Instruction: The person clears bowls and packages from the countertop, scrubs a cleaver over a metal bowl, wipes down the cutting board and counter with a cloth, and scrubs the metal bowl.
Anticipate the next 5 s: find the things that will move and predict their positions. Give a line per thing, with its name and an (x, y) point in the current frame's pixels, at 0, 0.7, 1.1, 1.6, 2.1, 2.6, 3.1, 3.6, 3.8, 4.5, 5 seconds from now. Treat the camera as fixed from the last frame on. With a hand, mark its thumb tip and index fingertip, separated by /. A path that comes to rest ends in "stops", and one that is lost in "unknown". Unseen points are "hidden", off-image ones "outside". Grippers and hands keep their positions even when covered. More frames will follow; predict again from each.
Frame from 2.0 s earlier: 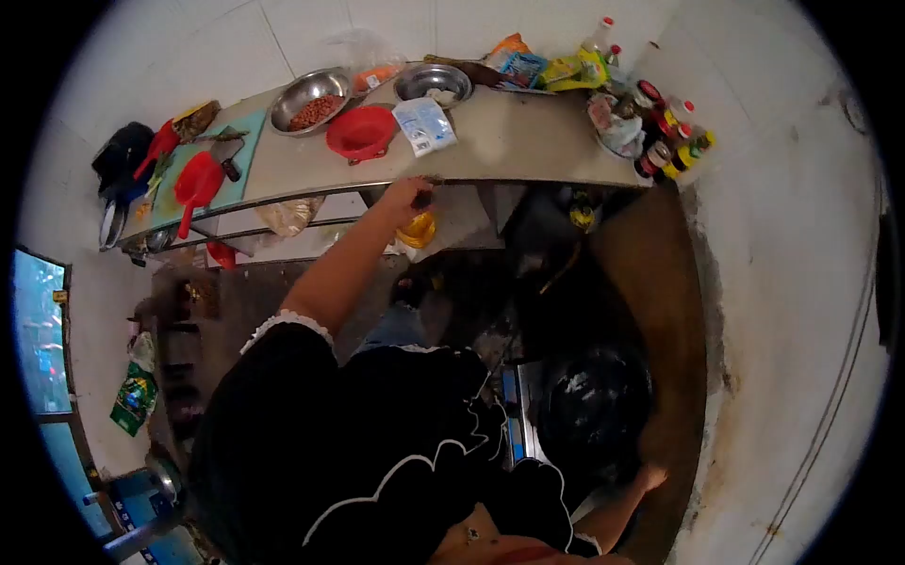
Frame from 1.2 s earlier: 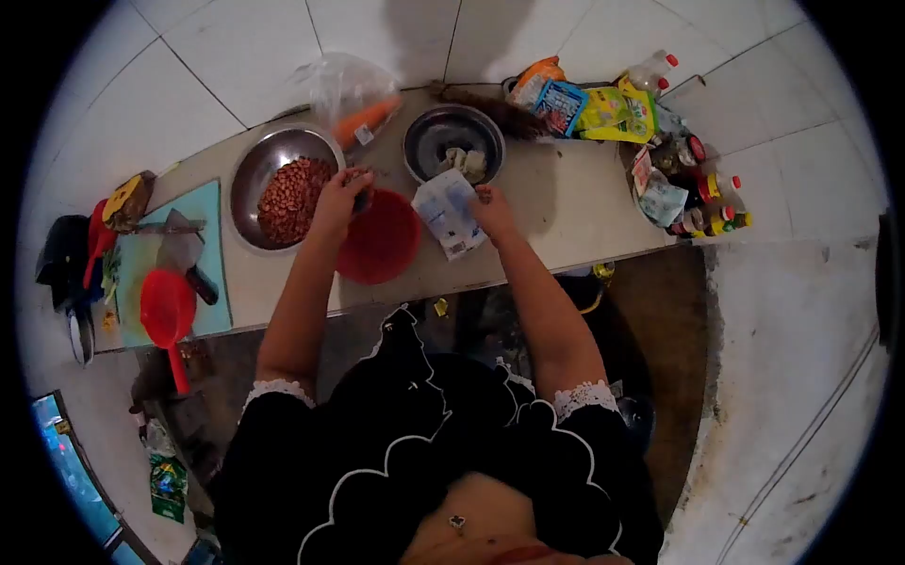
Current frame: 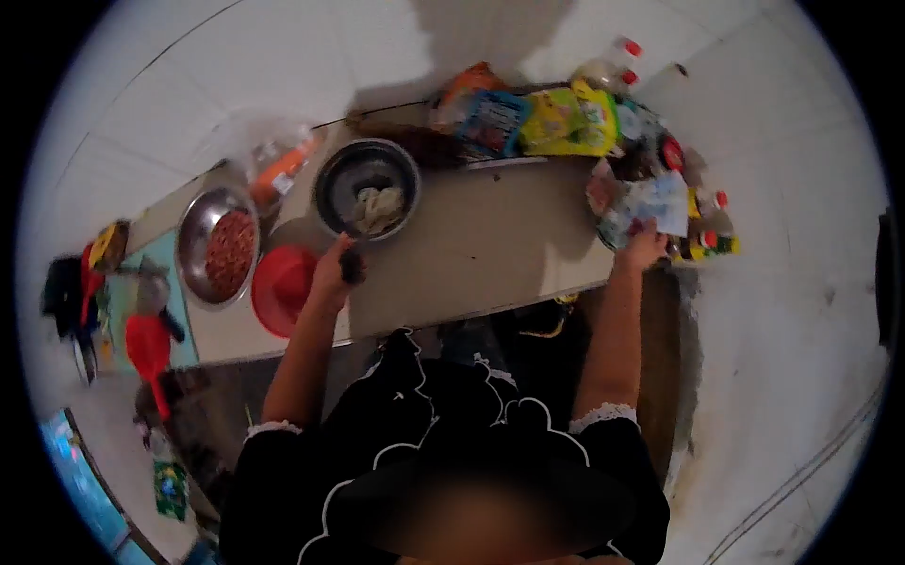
small metal bowl: (368, 191) (367, 190) (412, 218) (472, 232) (475, 231) (475, 231) (555, 250) (573, 263) (565, 264) (557, 264) (557, 264)
red plastic colander: (288, 291) (288, 291) (296, 290) (300, 283) (307, 285) (311, 265) (350, 244) (455, 220) (374, 204) (217, 246) (220, 247)
beige cloth: (378, 209) (374, 209) (411, 239) (467, 253) (487, 237) (486, 238) (561, 258) (581, 273) (571, 275) (565, 270) (565, 270)
brown bamboo pot brush: (410, 140) (410, 140) (410, 140) (410, 140) (410, 140) (410, 140) (410, 140) (410, 140) (410, 140) (391, 128) (533, 100)
dark scouring rag: (351, 266) (304, 282) (239, 320) (260, 324) (260, 320) (270, 313) (303, 293) (389, 251) (313, 265) (179, 318) (215, 324)
left hand: (345, 237)/(354, 245) (297, 260)/(301, 256) (251, 310)/(243, 310) (272, 316)/(270, 320) (268, 312)/(268, 314) (272, 296)/(272, 295) (304, 272)/(305, 271) (401, 234)/(401, 232) (315, 239)/(321, 238) (184, 303)/(185, 304) (199, 300)/(204, 304)
right hand: (650, 220)/(652, 220) (411, 205)/(416, 209) (459, 238)/(460, 246) (504, 255)/(516, 244) (513, 234)/(520, 230) (512, 238)/(528, 229) (573, 283)/(567, 283) (576, 306)/(584, 296) (600, 287)/(622, 290) (394, 147)/(403, 121) (469, 126)/(466, 115)

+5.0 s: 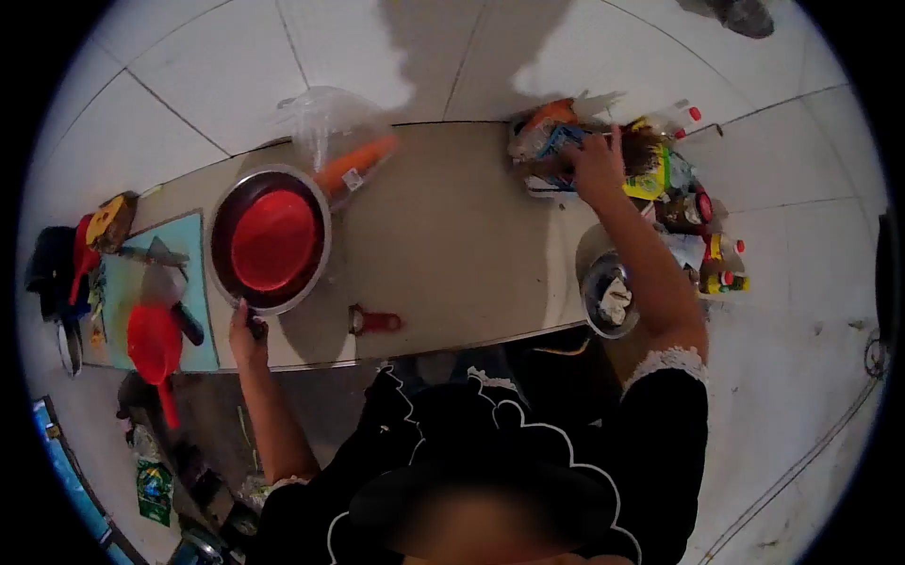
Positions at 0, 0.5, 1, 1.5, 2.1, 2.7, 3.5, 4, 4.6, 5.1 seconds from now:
small metal bowl: (609, 294) (609, 294) (609, 294) (611, 292) (546, 214) (412, 194) stops
large metal bowl of peanuts: (269, 240) (266, 238) (350, 233) (434, 215) (404, 201) stops
red plastic colander: (273, 240) (270, 237) (354, 235) (437, 221) (410, 202) (411, 237) stops
beige cloth: (615, 301) (615, 301) (615, 301) (612, 299) (549, 229) (431, 202) stops
brown bamboo pot brush: (625, 150) (680, 208) (654, 211) (643, 212) stops
red peeler: (375, 321) (375, 321) (375, 321) (375, 321) (375, 321) (375, 321) (374, 317) (472, 242) (536, 170) (536, 170)
dark scouring rag: (257, 329) (251, 322) (311, 330) (324, 302) (338, 272) (203, 352) (132, 344) (119, 344) (549, 259) (639, 285)
left hand: (239, 300)/(243, 305) (243, 291)/(242, 285) (307, 302)/(307, 295) (391, 262)/(383, 250) (356, 259)/(354, 256) (191, 347)/(193, 344) (135, 339)/(130, 338) (118, 344)/(115, 343) (558, 268)/(547, 250) (624, 237)/(626, 217)
right hand: (575, 163)/(571, 151) (658, 211)/(654, 199) (643, 232)/(644, 208) (621, 320)/(629, 312) (569, 268)/(570, 264) (482, 238)/(491, 224) (390, 333)/(385, 315) (460, 273)/(477, 246) (574, 285)/(578, 271) (633, 289)/(637, 280)

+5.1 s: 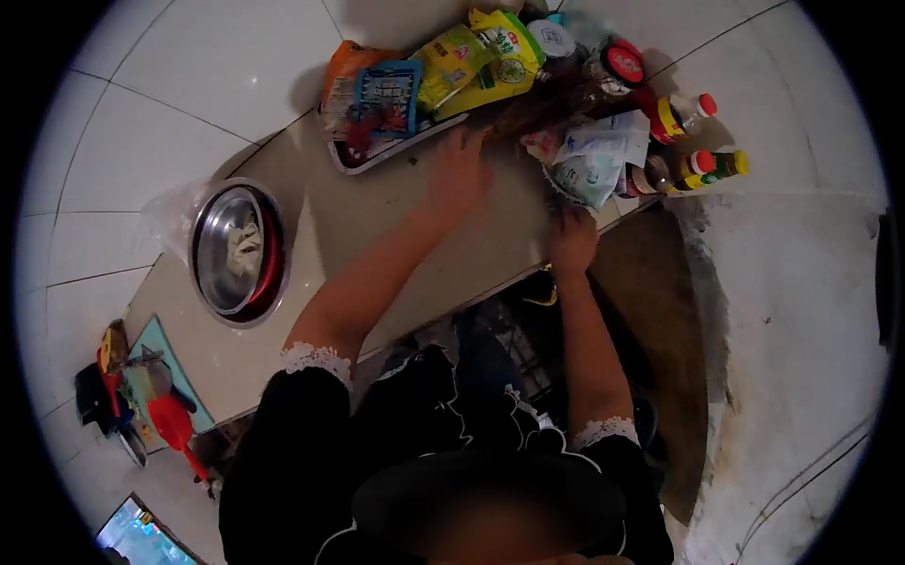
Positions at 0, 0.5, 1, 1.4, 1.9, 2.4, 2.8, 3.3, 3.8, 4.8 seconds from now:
beige cloth: (245, 249) (245, 249) (245, 249) (245, 249) (245, 249) (245, 249) (245, 249) (245, 249) (245, 249) (169, 305)
brown bamboo pot brush: (540, 107) (508, 66) (421, 51) (409, 54) (485, 70) (528, 63) (522, 78) (529, 74) stops
dark scouring rag: (568, 212) (482, 197) (515, 149) (465, 146) (549, 210) (564, 211) (454, 251) (348, 309) (321, 301) (420, 198)
left hand: (490, 165)/(481, 137) (491, 126)/(471, 103) (417, 107)/(393, 84) (401, 122)/(380, 103) (478, 136)/(459, 116) (517, 115)/(496, 83) (482, 138)/(467, 108) (322, 303)/(316, 293) (216, 308)/(203, 292) (152, 318)/(164, 288)
right hand: (560, 220)/(565, 205) (483, 210)/(481, 202) (501, 154)/(499, 152) (461, 172)/(457, 163) (540, 230)/(544, 214) (552, 230)/(558, 226) (467, 266)/(468, 261) (361, 318)/(362, 304) (328, 316)/(319, 300) (417, 216)/(418, 206)

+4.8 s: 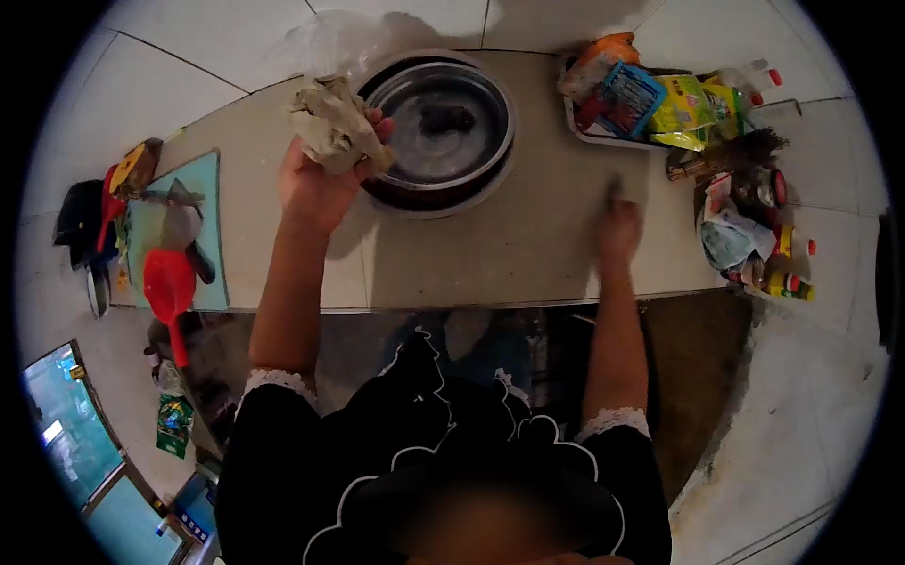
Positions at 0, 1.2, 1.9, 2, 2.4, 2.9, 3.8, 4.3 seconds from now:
beige cloth: (337, 126) (592, 204) (673, 256) (665, 255) (662, 275) hidden hidden hidden
dark scouring rag: (615, 192) (672, 268) (612, 241) (605, 240) (576, 233) (542, 243) (532, 234) (483, 233)
left hand: (308, 124)/(353, 99) (587, 208)/(590, 188) (650, 282)/(665, 258) (628, 274)/(643, 253) (574, 260)/(578, 249) (537, 268)/(545, 250) (532, 256)/(537, 237) (493, 254)/(492, 234)
right hand: (609, 205)/(610, 197) (661, 283)/(671, 270) (666, 265)/(679, 258) (663, 262)/(680, 250) (672, 282)/(678, 267) (567, 181)/(577, 154) (625, 245)/(620, 226) (536, 252)/(522, 234)

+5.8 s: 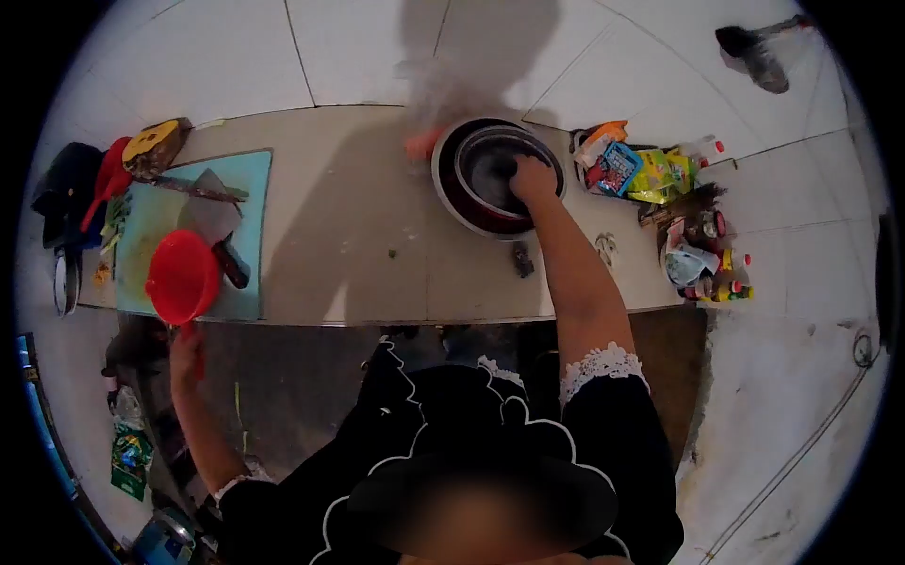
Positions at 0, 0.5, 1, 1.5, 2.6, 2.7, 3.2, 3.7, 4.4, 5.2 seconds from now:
small metal bowl: (506, 169) (506, 169) (519, 151) (355, 239) stops
red plastic water ladle: (184, 277) (209, 243) (274, 193) (270, 201) (308, 215) (309, 215) (308, 206) (274, 206) (355, 151) (520, 171)
steel wool scrubber: (509, 168) (595, 165) hidden hidden hidden hidden hidden hidden hidden hidden
left hand: (197, 332)/(196, 336) (224, 325)/(221, 326) (276, 287)/(271, 283) (268, 296)/(258, 284) (295, 294)/(277, 277) (297, 293)/(278, 275) (293, 287)/(277, 273) (290, 287)/(283, 282) (318, 246)/(317, 233) (467, 189)/(467, 187)
right hand: (514, 176)/(515, 159) (584, 167)/(593, 167) (564, 172)/(566, 175) (400, 247)/(401, 244) (386, 250)/(389, 249) (388, 250)/(390, 248) (389, 250)/(391, 245) (389, 251)/(391, 247) (471, 257)/(464, 256) (605, 259)/(607, 243)

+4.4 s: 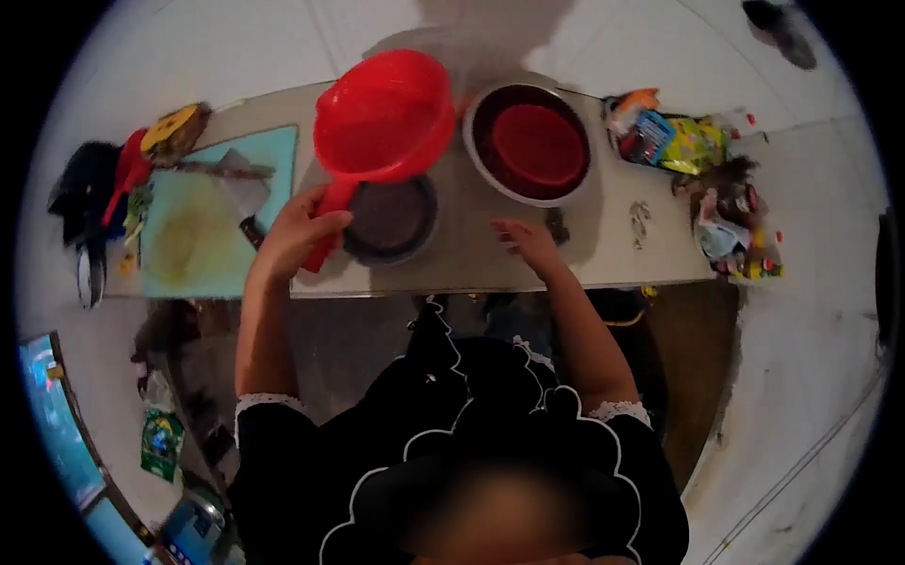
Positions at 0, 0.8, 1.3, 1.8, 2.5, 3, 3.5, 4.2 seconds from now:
large metal bowl of peanuts: (530, 144) (541, 144) (518, 147) (556, 140) (670, 230) (683, 234) stops
red plastic colander: (536, 144) (561, 178) (532, 190) (561, 191) (660, 239) (674, 237) stops
beige cloth: (639, 225) (633, 216) (620, 221) (605, 226) (607, 238) (609, 248) (604, 241) (604, 241)
red plastic water ladle: (385, 117) (543, 137) (518, 138) (558, 133) (675, 232) (687, 237) stops
carrot in clear plastic bag: (464, 73) (464, 73) (464, 73) (464, 73) (464, 73) (464, 73) (481, 96) (665, 128)
left hand: (350, 215)/(348, 202) (501, 155)/(500, 153) (510, 192)/(507, 187) (539, 182)/(533, 171) (659, 251)/(655, 245) (676, 261)/(667, 248) (467, 81)/(447, 78) (676, 123)/(671, 114)
right hand: (506, 224)/(499, 224) (639, 229)/(642, 213) (577, 185)/(573, 170) (619, 241)/(619, 226) (600, 278)/(602, 264) (604, 271)/(611, 249) (611, 258)/(612, 240) (609, 257)/(612, 238)

